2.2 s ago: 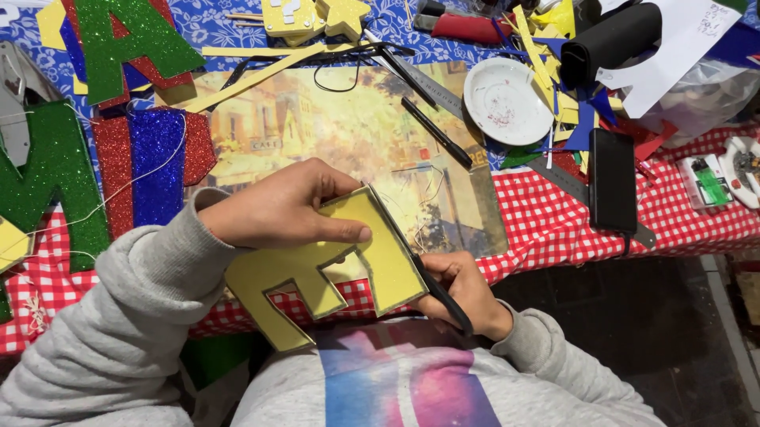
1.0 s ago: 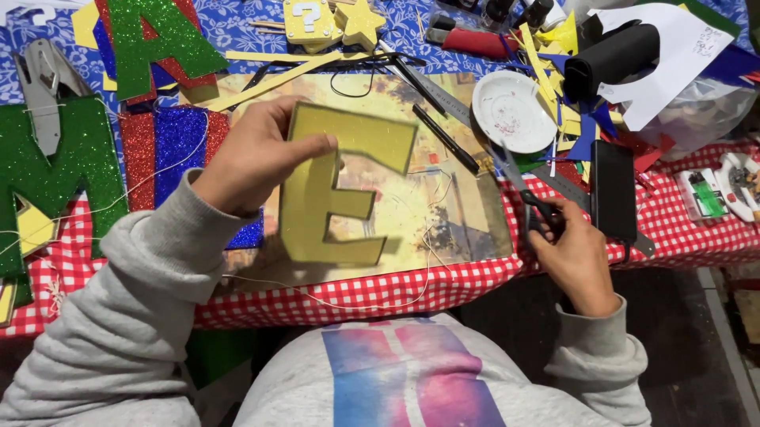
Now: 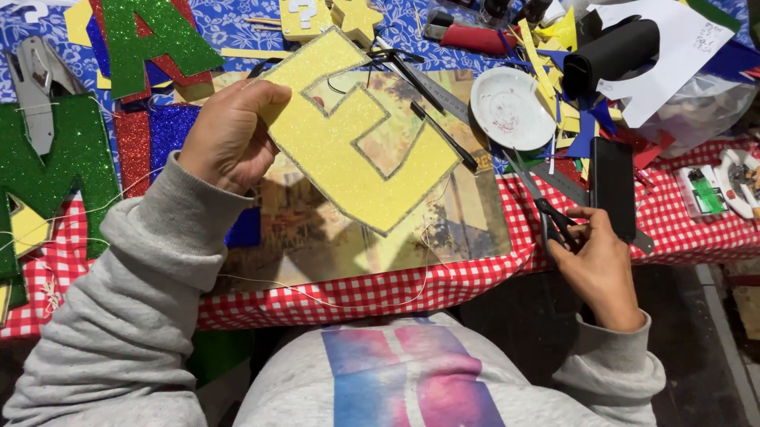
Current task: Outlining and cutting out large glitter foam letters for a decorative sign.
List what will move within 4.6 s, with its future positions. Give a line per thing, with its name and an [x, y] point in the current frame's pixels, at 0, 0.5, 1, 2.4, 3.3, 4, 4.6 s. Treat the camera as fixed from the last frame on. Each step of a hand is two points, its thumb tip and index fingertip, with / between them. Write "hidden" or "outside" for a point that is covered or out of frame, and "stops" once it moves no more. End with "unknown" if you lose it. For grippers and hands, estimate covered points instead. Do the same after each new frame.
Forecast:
yellow glitter foam letter E: [344, 140] [340, 135] [293, 151] [407, 147] [404, 146] [428, 157] [442, 165]
black-handled scissors: [543, 206] [534, 217] [522, 208] stops
needle with white thread: [419, 174] [419, 174] [419, 174] [379, 247] [378, 250] [375, 243] [372, 235]
left hand: [279, 88]/[286, 85] [273, 87]/[279, 85] [234, 105]/[239, 91] [350, 210]/[351, 203] [356, 219]/[355, 205] [365, 223]/[361, 201] [360, 220]/[363, 206]
right hand: [553, 242]/[578, 214] [549, 247]/[572, 218] [461, 194]/[466, 183] [395, 270]/[389, 271] [392, 270]/[386, 271] [384, 260]/[380, 263] [380, 242]/[373, 245]

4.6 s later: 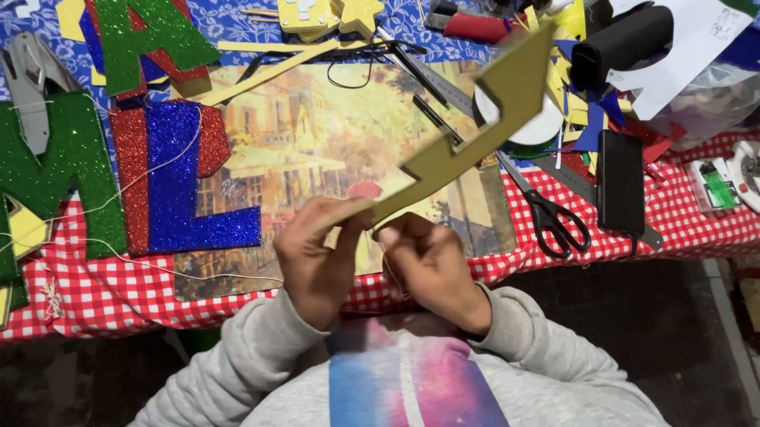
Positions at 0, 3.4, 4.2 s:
yellow glitter foam letter E: [449, 160] [351, 109] [356, 111]
left hand: [366, 217]/[369, 202] [281, 108]/[298, 89] [285, 104]/[300, 88]

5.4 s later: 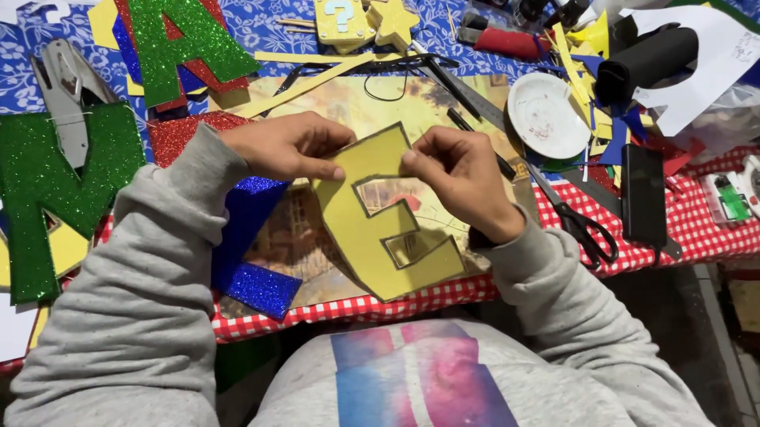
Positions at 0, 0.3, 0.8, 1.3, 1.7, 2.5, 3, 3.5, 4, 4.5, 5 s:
yellow glitter foam letter E: [374, 225] [358, 244] [354, 248] [356, 251] [356, 259] [354, 258] [357, 264] [356, 254] [354, 247] [346, 245] [334, 240]
left hand: [347, 182]/[357, 175] [368, 156]/[371, 155] [368, 162]/[371, 164] [370, 168]/[374, 169] [372, 172]/[377, 173] [368, 172]/[371, 173] [370, 174]/[370, 176] [369, 178]/[373, 168] [372, 169]/[372, 158] [369, 169]/[368, 160] [371, 162]/[371, 154]
right hand: [406, 162]/[406, 164] [395, 165]/[390, 176] [398, 156]/[396, 158] [393, 163]/[390, 167] [389, 171]/[384, 175] [395, 167]/[393, 170] [389, 177]/[385, 178] [383, 169]/[381, 162] [369, 172]/[368, 158] [409, 177]/[410, 153] [434, 186]/[441, 151]

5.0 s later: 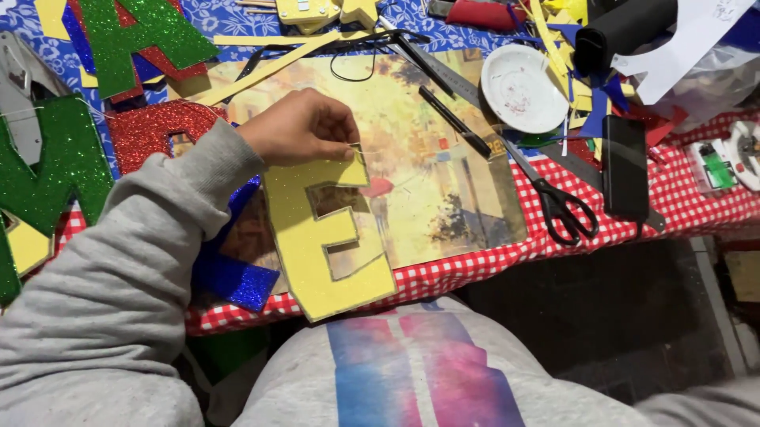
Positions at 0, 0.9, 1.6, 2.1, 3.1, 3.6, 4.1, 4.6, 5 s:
yellow glitter foam letter E: [318, 235] [336, 225] [339, 215] [339, 215] [330, 199] [332, 211] [334, 217] [341, 196] [356, 194]
needle with white thread: hidden [570, 216] [526, 196] [439, 221] stops
blue glitter foam letter L: [223, 243] [223, 243] [223, 243] [213, 225] [202, 231] [204, 232] [213, 231] stops
left hand: [351, 154]/[351, 145] [395, 164]/[398, 154] [307, 134]/[314, 124] [226, 165]/[222, 128] [251, 204]/[234, 141] [244, 192]/[224, 135] [260, 171]/[239, 123] stops
right hand: [414, 176]/[420, 140] [582, 196]/[576, 210] [527, 194]/[534, 192] [413, 185]/[423, 177] [369, 285]/[356, 233] [374, 261]/[368, 223] [278, 203]/[282, 152] [298, 162]/[307, 124] [313, 154]/[332, 125]

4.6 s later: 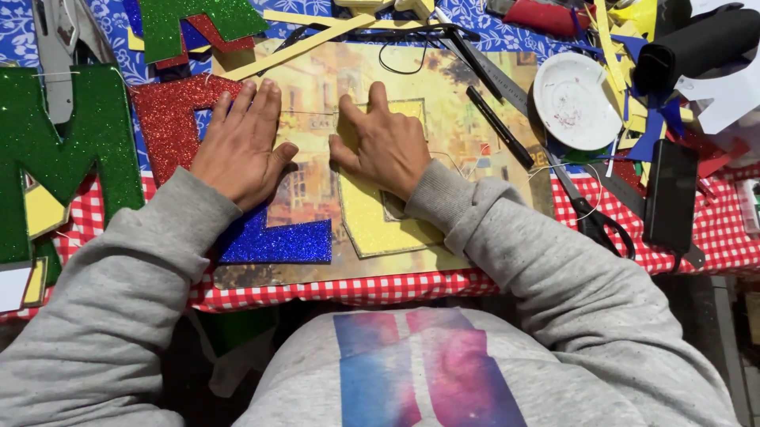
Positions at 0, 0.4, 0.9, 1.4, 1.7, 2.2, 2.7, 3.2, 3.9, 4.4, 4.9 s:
yellow glitter foam letter E: [374, 180] [389, 180] [389, 172] [384, 166] [382, 165] [383, 166] [385, 173] [382, 188] [69, 179] [256, 152] [229, 152]
blue glitter foam letter L: [249, 208] [248, 208] [250, 206] [254, 177] [254, 177] [254, 177] [254, 177] [244, 194] outside [220, 203] [131, 169]
left hand: [294, 144]/[272, 87] [295, 144]/[273, 87] [297, 133]/[275, 73] [376, 150]/[375, 89] [374, 151]/[375, 88] [374, 151]/[375, 87] [211, 164]/[174, 157] [273, 231]/[202, 198] outside [228, 230]/[224, 200] [145, 224]/[130, 196]
right hand: [334, 138]/[348, 98] [350, 131]/[373, 102] [428, 105]/[441, 106] [423, 127]/[436, 130] [445, 128]/[460, 128] [470, 107]/[484, 107] [449, 105]/[466, 85] [418, 130]/[425, 114] [99, 82]/[131, 86] [272, 51]/[285, 64] [252, 62]/[258, 67]

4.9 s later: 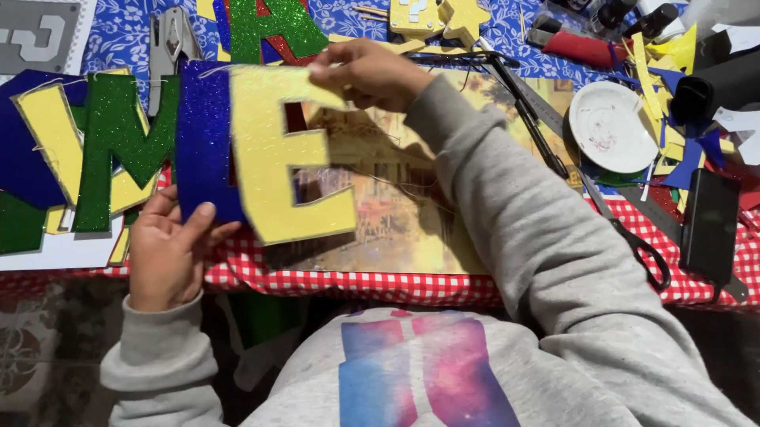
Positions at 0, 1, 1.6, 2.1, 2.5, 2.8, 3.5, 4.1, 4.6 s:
yellow glitter foam letter E: [283, 152] [308, 165] [237, 154] stops
needle with white thread: hidden [401, 163] [383, 181] [350, 227] [227, 184] [93, 137] stops
blue glitter foam letter L: [208, 154] [247, 164] [249, 174] [269, 143] stops
green glitter foam letter A: [270, 24] [270, 24] [270, 24] [270, 24] [270, 24] [269, 7] [252, 6] [351, 30] [478, 148]
left hand: [208, 205]/[198, 180] [348, 240]/[339, 202] [249, 234]/[242, 187] [380, 262]/[389, 227] unknown
right hand: [313, 75]/[316, 80] [397, 159]/[412, 149] [395, 131]/[390, 133] outside [380, 109]/[355, 96] [309, 30]/[338, 23] [304, 3]/[337, 8] [423, 109]/[422, 98] [548, 195]/[523, 182]

